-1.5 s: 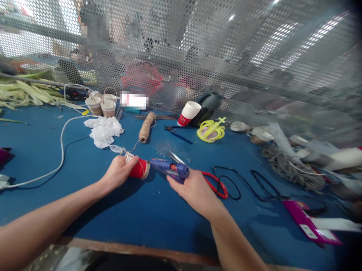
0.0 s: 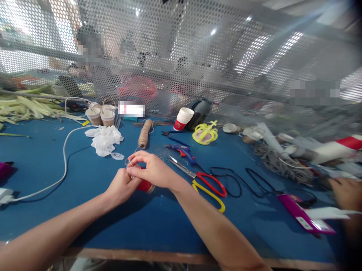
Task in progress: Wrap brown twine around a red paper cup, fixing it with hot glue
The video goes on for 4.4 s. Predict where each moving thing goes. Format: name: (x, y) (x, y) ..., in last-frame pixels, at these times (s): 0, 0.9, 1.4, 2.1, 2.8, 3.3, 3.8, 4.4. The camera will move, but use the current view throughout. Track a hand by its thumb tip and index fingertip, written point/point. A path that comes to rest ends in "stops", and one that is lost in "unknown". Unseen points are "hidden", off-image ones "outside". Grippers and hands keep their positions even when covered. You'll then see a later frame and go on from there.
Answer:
red paper cup: (144, 185) (144, 180) (144, 180) (144, 179) (144, 178) (139, 168) stops
brown twine strand: (134, 156) (158, 153) (156, 155) (155, 157) (148, 158) (143, 157) stops
left hand: (144, 175)/(132, 185) (145, 166)/(142, 180) (145, 168)/(139, 183) (143, 169)/(141, 185) (143, 168)/(143, 182) (139, 157)/(144, 166) (139, 158)/(142, 168) (140, 159)/(145, 165)
right hand: (129, 169)/(128, 168) (156, 150)/(154, 151) (152, 155)/(152, 157) (152, 158)/(152, 160) (148, 161)/(147, 164) (149, 170)/(147, 171) (150, 173)/(147, 174) (151, 173)/(148, 174)

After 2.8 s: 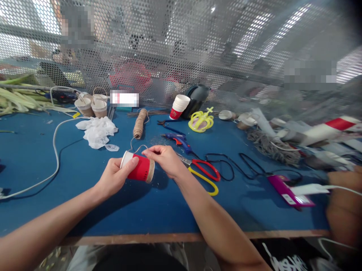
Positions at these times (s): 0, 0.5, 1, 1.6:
red paper cup: (139, 168) (134, 158) stops
left hand: (138, 158)/(139, 172) (134, 147)/(139, 156) (133, 148)/(137, 158) (134, 149)/(141, 155)
right hand: (143, 151)/(143, 154) (145, 160)/(143, 160) (146, 162)/(143, 163) (147, 163)/(144, 164)

